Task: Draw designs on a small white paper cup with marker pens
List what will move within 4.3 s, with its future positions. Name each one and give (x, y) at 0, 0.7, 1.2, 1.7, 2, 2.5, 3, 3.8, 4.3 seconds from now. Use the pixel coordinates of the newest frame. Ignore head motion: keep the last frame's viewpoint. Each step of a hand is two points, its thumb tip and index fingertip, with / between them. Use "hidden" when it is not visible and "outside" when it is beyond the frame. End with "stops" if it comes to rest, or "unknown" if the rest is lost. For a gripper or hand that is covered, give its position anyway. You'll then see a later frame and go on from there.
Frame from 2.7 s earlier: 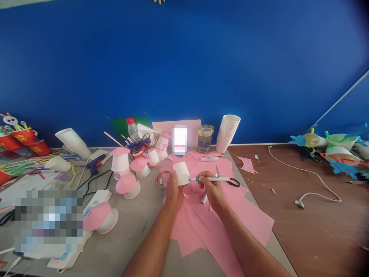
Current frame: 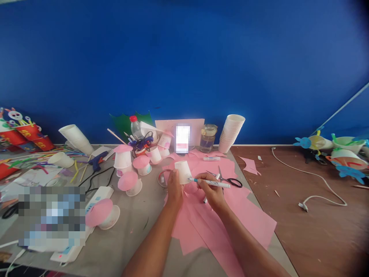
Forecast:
white marker pen with blue tip: (210, 182) (213, 181) (219, 182) (211, 184) (212, 183) (212, 181) (207, 184) (201, 188) (205, 188)
left hand: (176, 168)/(179, 169) (175, 168)/(179, 170) (174, 167)/(183, 167) (175, 167)/(187, 168) (175, 168)/(185, 168) (177, 168)/(187, 168) (177, 167)/(189, 169) unknown
right hand: (199, 180)/(195, 180) (202, 178)/(199, 180) (209, 171)/(205, 168) (202, 176)/(201, 167) (202, 177)/(203, 166) (202, 177)/(205, 164) (197, 181)/(202, 165) (194, 183)/(197, 168) (196, 183)/(200, 167)

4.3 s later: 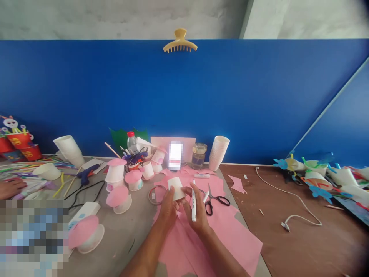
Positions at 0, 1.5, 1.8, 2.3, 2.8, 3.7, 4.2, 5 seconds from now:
white marker pen with blue tip: (194, 205) (205, 190) (203, 195) (204, 200) (203, 202) (199, 209) stops
right hand: (186, 199)/(190, 184) (195, 184)/(190, 181) (193, 191)/(189, 190) (193, 195)/(189, 197) (192, 197)/(189, 199) (187, 204)/(185, 201) (186, 204)/(183, 202) (187, 206)/(184, 205)

